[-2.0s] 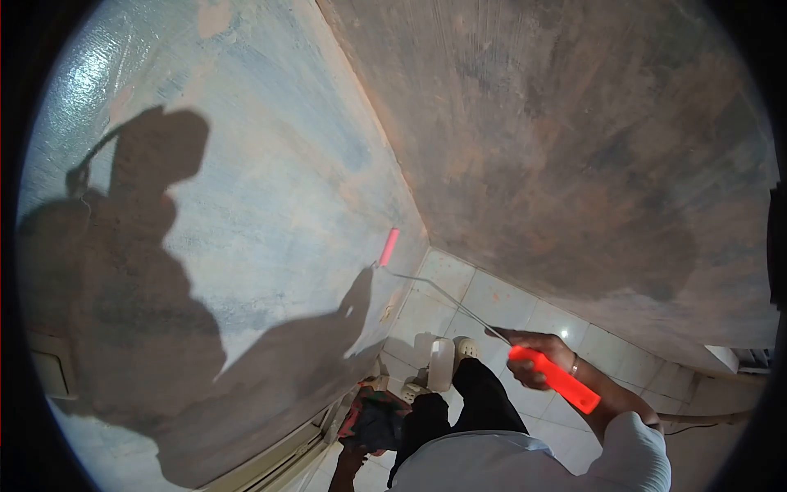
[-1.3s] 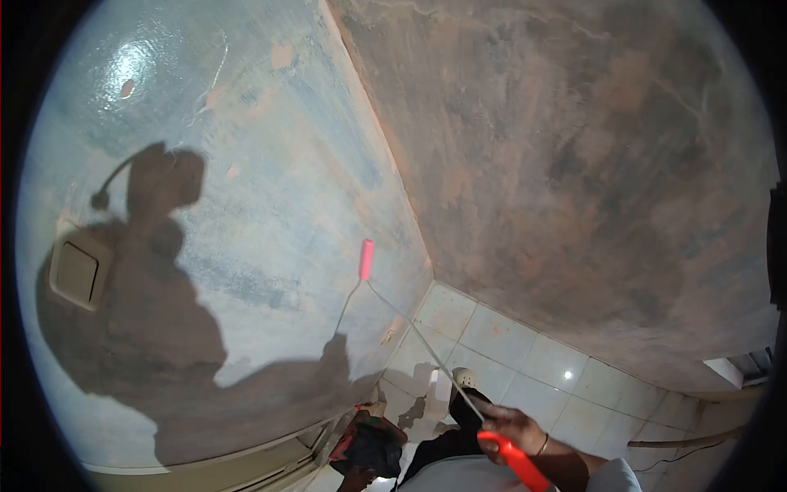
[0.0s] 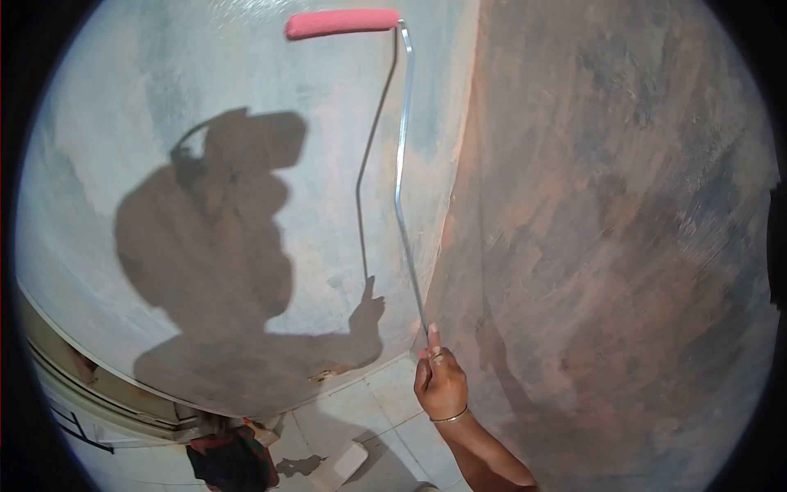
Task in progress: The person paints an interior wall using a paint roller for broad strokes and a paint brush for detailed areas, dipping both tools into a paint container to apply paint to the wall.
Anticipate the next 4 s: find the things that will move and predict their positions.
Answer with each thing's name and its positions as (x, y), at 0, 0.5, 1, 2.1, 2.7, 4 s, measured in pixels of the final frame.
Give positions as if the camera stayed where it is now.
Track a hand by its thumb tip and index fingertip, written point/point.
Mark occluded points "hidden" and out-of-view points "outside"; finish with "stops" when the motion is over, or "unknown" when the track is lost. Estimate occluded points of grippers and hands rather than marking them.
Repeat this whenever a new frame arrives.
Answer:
pink paint roller with orange handle: hidden (423, 314) (432, 326) (374, 236) (421, 383) (429, 319)

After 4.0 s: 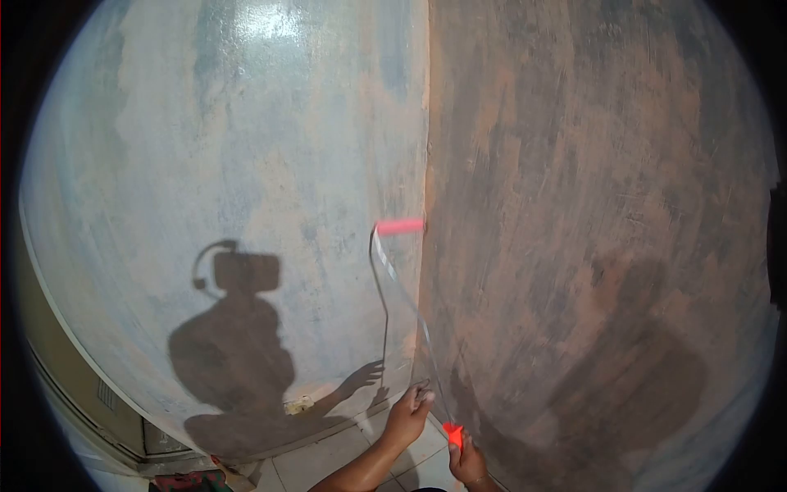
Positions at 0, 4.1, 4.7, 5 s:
pink paint roller with orange handle: (422, 322) (410, 350) (420, 380) (420, 315)
left hand: (429, 397)/(427, 392) outside/(301, 485) outside/(311, 483) outside/(322, 484)
right hand: (452, 446)/(460, 432) (455, 449)/(460, 433) (444, 459)/(449, 449) (430, 425)/(436, 412)

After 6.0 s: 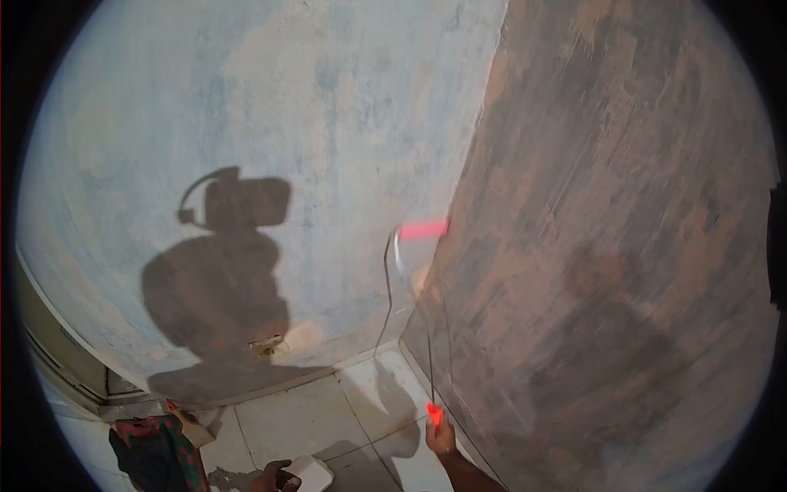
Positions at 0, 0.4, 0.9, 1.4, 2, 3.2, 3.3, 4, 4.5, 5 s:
pink paint roller with orange handle: (425, 317) (413, 365) (410, 351) (395, 336) (404, 370) (368, 413) (356, 428) (395, 451) (424, 488) (425, 477)
translucent plastic paint container: (309, 475) (309, 475) (309, 475) (309, 475) (309, 475) (309, 475) (309, 475) (328, 448) (377, 439) (371, 435)
left hand: (296, 482)/(287, 463) (292, 483)/(282, 465) (290, 480)/(283, 463) (299, 480)/(291, 462) (293, 480)/(280, 460) outside outside (280, 450)/(280, 445) (334, 422)/(335, 417) (325, 406)/(322, 403)
right hand: (428, 420)/(433, 407) (427, 450)/(435, 442) (422, 443)/(428, 430) (417, 434)/(423, 427) (428, 456)/(434, 446) outside/(511, 484) outside/(513, 488) outside/(541, 487) outside outside

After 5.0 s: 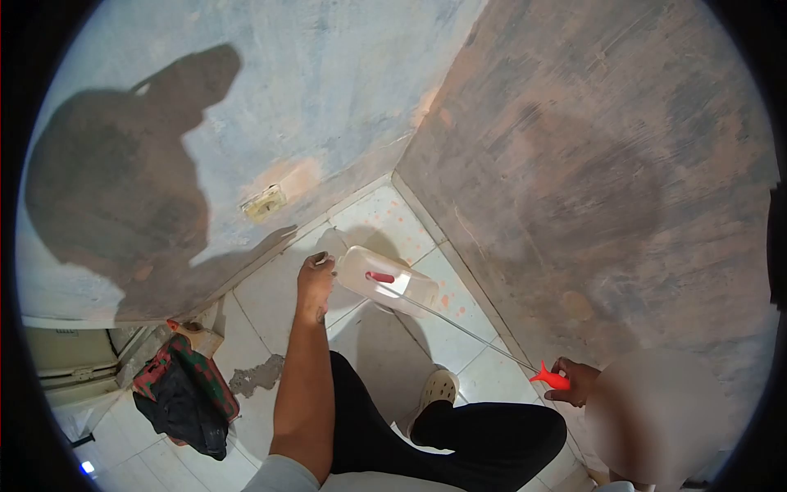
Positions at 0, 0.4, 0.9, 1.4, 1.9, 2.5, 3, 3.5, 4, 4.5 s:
pink paint roller with orange handle: (453, 323) (452, 301) (376, 298) (386, 286) (385, 286) (386, 290) (407, 289) (441, 309) (432, 319) (366, 303)
translucent plastic paint container: (386, 282) (386, 280) (390, 279) (391, 280) (394, 281) (389, 278) (393, 281) (392, 282) (387, 281) (361, 267)
left hand: (334, 258)/(328, 255) (339, 277)/(328, 273) (351, 272)/(340, 267) (364, 271)/(353, 266) (359, 266)/(347, 263) (363, 264)/(353, 261) (357, 264)/(346, 260) (357, 264)/(349, 263) (347, 269)/(337, 274) (340, 276)/(353, 291)
right hand: (547, 393)/(557, 382) (553, 339)/(556, 318) (479, 307)/(480, 294) (449, 273)/(452, 265) (452, 284)/(448, 273) (463, 302)/(461, 289) (492, 307)/(488, 299) (552, 337)/(545, 323) (518, 364)/(521, 359) (512, 349)/(518, 343)

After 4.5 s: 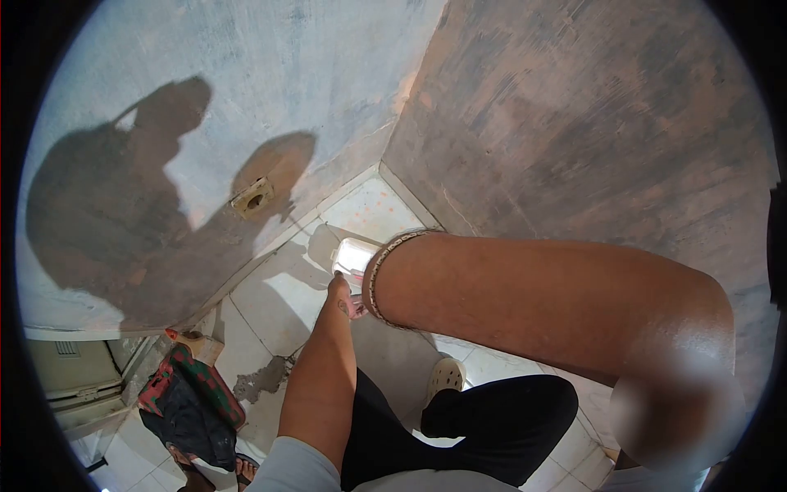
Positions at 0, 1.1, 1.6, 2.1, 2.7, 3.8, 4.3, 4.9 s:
pink paint roller with orange handle: (358, 278) (373, 282) (415, 279) (434, 317) (462, 335) (449, 336) (448, 338) (438, 348)
translucent plastic paint container: (357, 262) (356, 264) (380, 271) stops
left hand: (335, 269)/(349, 285) (329, 264)/(343, 285) (321, 259)/(327, 275) (337, 259)/(340, 270) stops
right hand: (514, 312)/(520, 308) (516, 287)/(529, 281) (497, 300)/(512, 290) (514, 376)/(519, 364) (539, 418)/(538, 389) (504, 413)/(510, 390) (502, 418)/(506, 397) (496, 436)/(496, 408)

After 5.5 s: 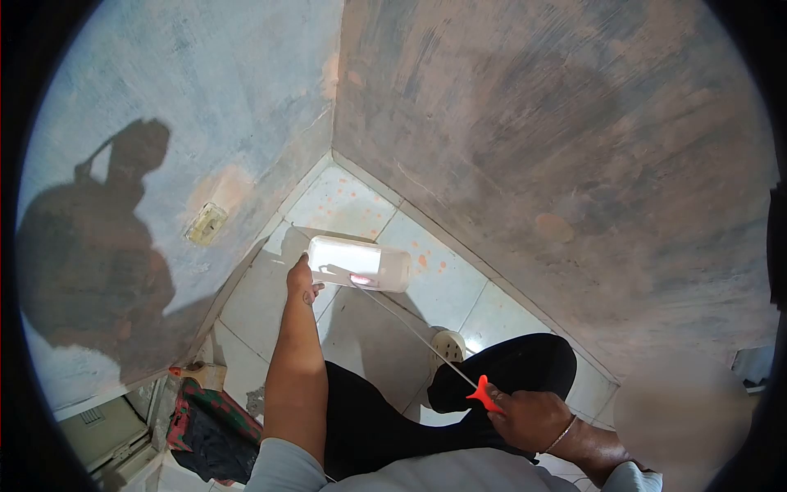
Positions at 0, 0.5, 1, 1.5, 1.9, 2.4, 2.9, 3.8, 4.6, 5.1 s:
pink paint roller with orange handle: (419, 338) (436, 284) (396, 263) (377, 258) (378, 260) (402, 272) (420, 261) (369, 238) (351, 123) (348, 234)
left hand: (304, 253)/(313, 264) (308, 252)/(308, 260) (308, 252)/(306, 261) (309, 249)/(306, 255) (309, 253)/(312, 265) (308, 248)/(312, 261) (292, 252)/(302, 269) (294, 269)/(291, 280) (301, 278)/(298, 293) (312, 285)/(307, 290)
right hand: (494, 417)/(494, 388) (515, 325)/(516, 325) (456, 282)/(468, 279) (443, 283)/(456, 275) (440, 288)/(441, 284) (482, 305)/(486, 297) (562, 346)/(562, 308) (471, 307)/(472, 281) (435, 253)/(448, 223) (436, 312)/(436, 292)

